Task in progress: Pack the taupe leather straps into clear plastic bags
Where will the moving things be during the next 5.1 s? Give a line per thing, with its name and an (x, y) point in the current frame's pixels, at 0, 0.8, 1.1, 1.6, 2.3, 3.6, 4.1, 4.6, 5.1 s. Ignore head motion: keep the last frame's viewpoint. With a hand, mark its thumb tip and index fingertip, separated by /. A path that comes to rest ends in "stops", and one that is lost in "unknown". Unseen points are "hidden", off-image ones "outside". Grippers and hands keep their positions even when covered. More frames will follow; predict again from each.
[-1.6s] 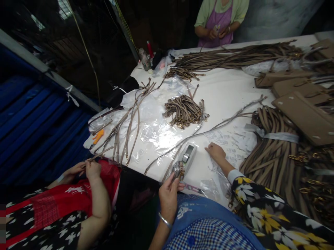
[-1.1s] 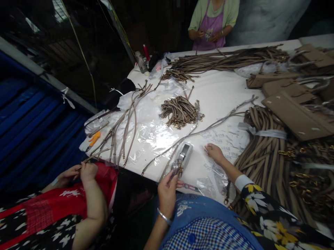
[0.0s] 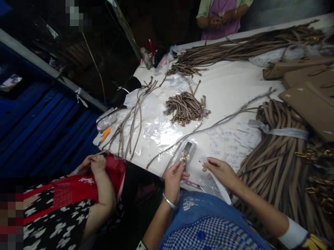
taupe strap in clear plastic sleeve: (184, 160) (199, 166) (205, 167) (206, 165) (203, 166) stops
white paper strip: (210, 172) (208, 186) (210, 186) (216, 181) (208, 173) (204, 169) (203, 167) stops
left hand: (183, 165)/(182, 161) (197, 170)/(197, 164) (204, 170)/(205, 164) (206, 167)/(206, 164) (204, 172)/(205, 168) (203, 166)/(201, 166) (202, 165)/(200, 166) (202, 166)/(201, 167) (202, 166)/(201, 164)
right hand: (204, 163)/(201, 164) (200, 170)/(197, 172) (211, 162)/(203, 167) (209, 166)/(205, 166) (211, 178)/(209, 175) (205, 168)/(206, 171) (203, 166)/(205, 169) (204, 165)/(204, 169) (204, 168)/(203, 162)

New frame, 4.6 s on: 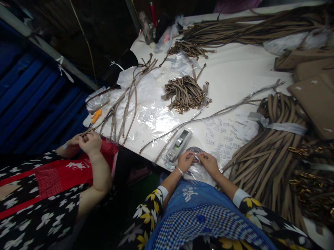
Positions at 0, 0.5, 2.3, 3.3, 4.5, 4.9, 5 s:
taupe strap in clear plastic sleeve: (206, 118) (206, 118) hidden (206, 115) outside outside outside
left hand: (195, 154)/(195, 155) (196, 155)/(195, 152) (231, 159)/(224, 150) (177, 144)/(179, 143) unknown

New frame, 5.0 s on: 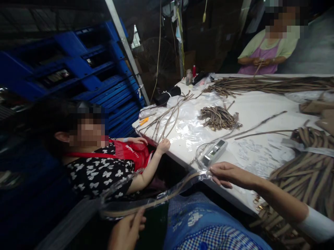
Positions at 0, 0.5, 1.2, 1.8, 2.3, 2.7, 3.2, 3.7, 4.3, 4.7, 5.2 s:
taupe strap in clear plastic sleeve: (130, 210) outside (145, 207) (162, 213) (193, 189) (195, 190) (255, 218) (245, 176) (211, 184) (205, 195) (212, 176)
left hand: (144, 205)/(145, 210) (174, 204)/(178, 214) (183, 207)/(185, 217) (200, 204)/(210, 207) (181, 187)/(189, 199) (186, 188)/(186, 194) (215, 197)/(217, 214) (232, 185)/(242, 177) (199, 176)/(205, 191) (198, 192)/(203, 182) (204, 196)/(212, 210)
right hand: (211, 169)/(217, 184) (186, 196)/(190, 208) (189, 206)/(187, 210) (209, 183)/(202, 177) (210, 196)/(204, 192) (212, 196)/(214, 204) unknown

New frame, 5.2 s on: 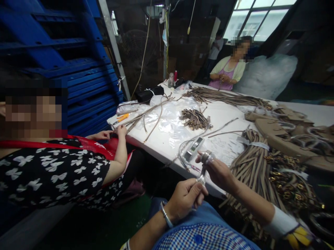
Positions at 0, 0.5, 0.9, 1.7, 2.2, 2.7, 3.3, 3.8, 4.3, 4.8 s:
taupe strap in clear plastic sleeve: (205, 164) (193, 178) (192, 178) (210, 153) (207, 149) (193, 157) (193, 175) (193, 175) (223, 164) (236, 125)
left hand: (201, 182)/(206, 194) (181, 165)/(182, 165) (183, 171)/(190, 168) (198, 179)/(204, 185) (199, 177)/(204, 185) (196, 163)/(202, 173) (193, 177)/(196, 184) (197, 183)/(198, 184) (189, 166)/(184, 153) (221, 149)/(219, 157)
right hand: (205, 166)/(198, 155) (198, 178)/(195, 188) (198, 183)/(192, 190) (219, 153)/(209, 149) (214, 142)/(208, 140) (207, 167)/(202, 170) (209, 186)/(198, 190) (209, 190)/(197, 203) (242, 156)/(238, 164) (238, 128)/(233, 121)

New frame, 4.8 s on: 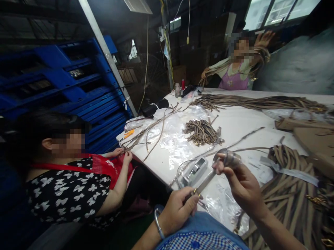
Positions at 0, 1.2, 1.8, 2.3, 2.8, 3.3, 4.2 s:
taupe strap in clear plastic sleeve: (223, 160) (213, 165) (205, 166) (206, 170) (201, 178) (195, 173) (190, 176)
left hand: (198, 197)/(200, 206) (200, 170)/(205, 174) (204, 164)/(207, 175) (200, 172)/(202, 169) (203, 184)/(202, 182) (197, 178)/(195, 176) (193, 180)/(187, 177)
right hand: (223, 167)/(217, 155) (220, 162)/(209, 159) (208, 174)/(201, 167) (206, 172)/(200, 167) (201, 181)/(196, 175) (198, 178)/(193, 176) (221, 198)/(225, 198)

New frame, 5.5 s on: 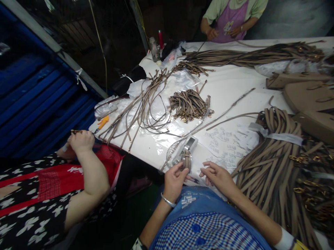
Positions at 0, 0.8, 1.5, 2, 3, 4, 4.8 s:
taupe strap in clear plastic sleeve: (186, 161) (186, 161) (190, 169) (202, 167) stops
white paper strip: (205, 174) (200, 167) (204, 191) (210, 184) (205, 173) (205, 168) (203, 168)
left hand: (189, 168)/(184, 162) (187, 171)/(186, 162) (189, 177)/(192, 169) (202, 172)/(198, 162) (201, 174)/(204, 170) (201, 168)/(203, 166) (202, 166)/(202, 166)
right hand: (201, 170)/(199, 168) (199, 170)/(195, 174) (193, 176)/(188, 174) (205, 169)/(204, 167) (209, 177)/(205, 175) (206, 168)/(204, 168) (205, 168)/(203, 170)

